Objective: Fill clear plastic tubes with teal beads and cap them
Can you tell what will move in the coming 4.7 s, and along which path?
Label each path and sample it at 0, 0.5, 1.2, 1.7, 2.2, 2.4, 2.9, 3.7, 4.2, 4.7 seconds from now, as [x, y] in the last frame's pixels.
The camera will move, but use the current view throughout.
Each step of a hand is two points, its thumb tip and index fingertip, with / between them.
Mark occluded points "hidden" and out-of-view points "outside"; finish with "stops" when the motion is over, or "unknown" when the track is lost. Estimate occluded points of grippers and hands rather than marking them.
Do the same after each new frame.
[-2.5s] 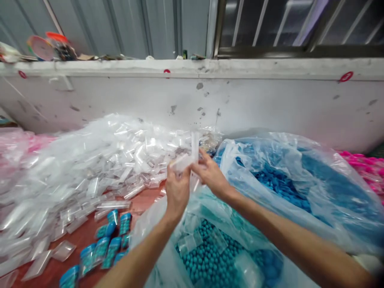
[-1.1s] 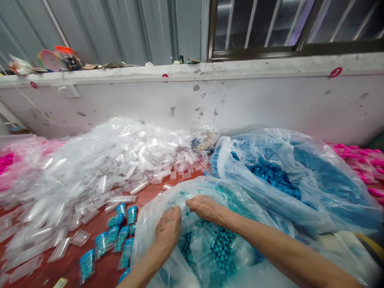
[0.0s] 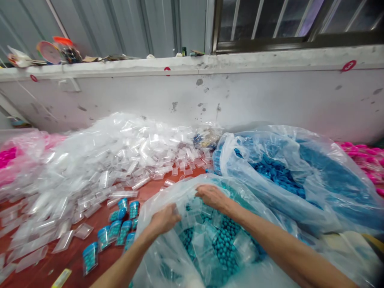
bunch of empty clear tubes: [193, 218] [187, 216] [189, 217] [188, 216] [186, 218] [187, 220] [190, 216] [190, 230] [189, 242] [189, 242]
large plastic bag of teal beads: [210, 238] [206, 238] [213, 249] stops
left hand: [177, 216]/[177, 213] [169, 207]/[171, 204] [182, 214]/[184, 197] [177, 207]/[180, 205] [178, 211]/[178, 209] [179, 211]/[176, 210] [176, 214]/[173, 209] [183, 253]/[179, 259] [196, 256]/[189, 248] [196, 244]/[197, 231]

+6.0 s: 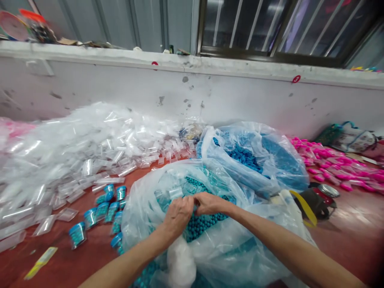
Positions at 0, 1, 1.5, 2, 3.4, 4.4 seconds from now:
bunch of empty clear tubes: [173, 195] [185, 184] [180, 188] stops
large plastic bag of teal beads: [195, 224] [195, 224] [195, 224] [195, 224] [196, 221] [198, 208]
left hand: [188, 207]/[191, 205] [177, 197]/[180, 199] [168, 193]/[168, 182] [187, 249]/[189, 228] [215, 218]/[215, 219] [230, 182]/[230, 186]
right hand: [198, 213]/[196, 210] [189, 207]/[191, 206] [185, 195]/[187, 189] [184, 211]/[184, 186] unknown

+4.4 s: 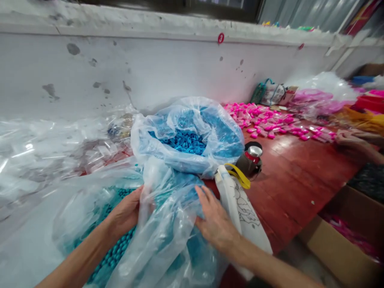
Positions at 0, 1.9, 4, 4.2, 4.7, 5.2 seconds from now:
large plastic bag of teal beads: [132, 232] [113, 284] [104, 286] stops
clear tube with teal beads: hidden hidden outside [127, 279] outside [109, 286]
blue tube cap: hidden hidden hidden [143, 260] [132, 254] [115, 269]
left hand: [156, 188]/[155, 193] outside outside [151, 263]/[150, 268] [123, 273]/[137, 262] [115, 270]/[130, 258]
right hand: [195, 213]/[196, 186] outside [155, 270]/[154, 266] [158, 255]/[160, 255] [148, 251]/[146, 236] [138, 263]/[132, 253]

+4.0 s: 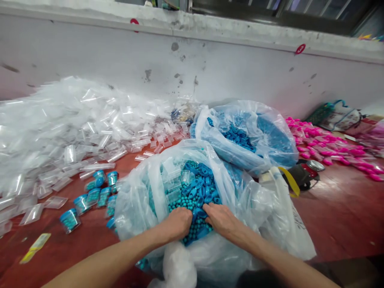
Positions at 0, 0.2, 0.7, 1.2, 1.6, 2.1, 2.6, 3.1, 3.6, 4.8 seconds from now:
clear tube with teal beads: [187, 222] [194, 213] [193, 211] [193, 207] [195, 207] [184, 214] [175, 216] [192, 212] [195, 217] [89, 215]
blue tube cap: hidden [208, 205] [205, 197] [198, 199] [199, 200] [186, 207] [177, 210] [194, 205] [194, 211] [85, 211]
left hand: [191, 225]/[191, 227] [206, 213]/[203, 217] [200, 205]/[199, 207] [197, 200]/[196, 201] [199, 205]/[194, 194] [196, 211]/[196, 197] [193, 210]/[194, 200] [198, 210]/[197, 197] [200, 211]/[201, 211] unknown
right hand: [207, 220]/[205, 217] [212, 210]/[212, 212] [210, 202]/[205, 193] [208, 205]/[199, 198] [204, 201]/[199, 208] [204, 211]/[201, 206] [202, 214]/[199, 210] [195, 232]/[195, 197] [193, 242]/[191, 201] [200, 222]/[199, 225]

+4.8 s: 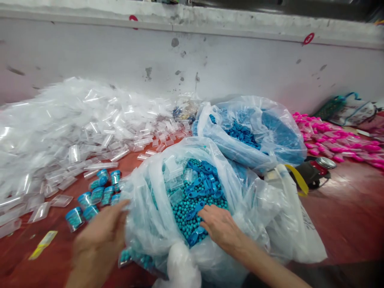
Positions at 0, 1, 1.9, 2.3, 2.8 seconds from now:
blue tube cap: hidden [211, 202] [213, 199] [206, 197] [202, 200]
right hand: [203, 221]/[202, 225] [215, 202]/[211, 202] [216, 200]/[212, 197] [213, 202]/[206, 196] [211, 205]/[203, 204]

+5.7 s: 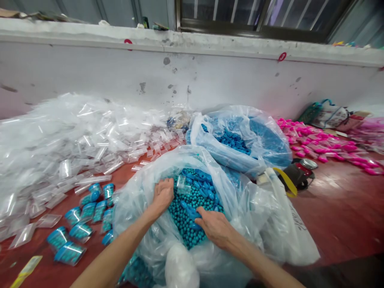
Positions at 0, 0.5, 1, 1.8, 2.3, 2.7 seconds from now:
clear tube with teal beads: hidden [172, 197] [190, 216] [192, 212] [194, 216] [193, 219]
blue tube cap: hidden hidden hidden [213, 198] [198, 209] [198, 211]
right hand: [196, 221]/[197, 220] [207, 216]/[206, 219] [212, 213]/[206, 212] [215, 206]/[211, 200] [203, 207]/[198, 210] [202, 206]/[204, 210]

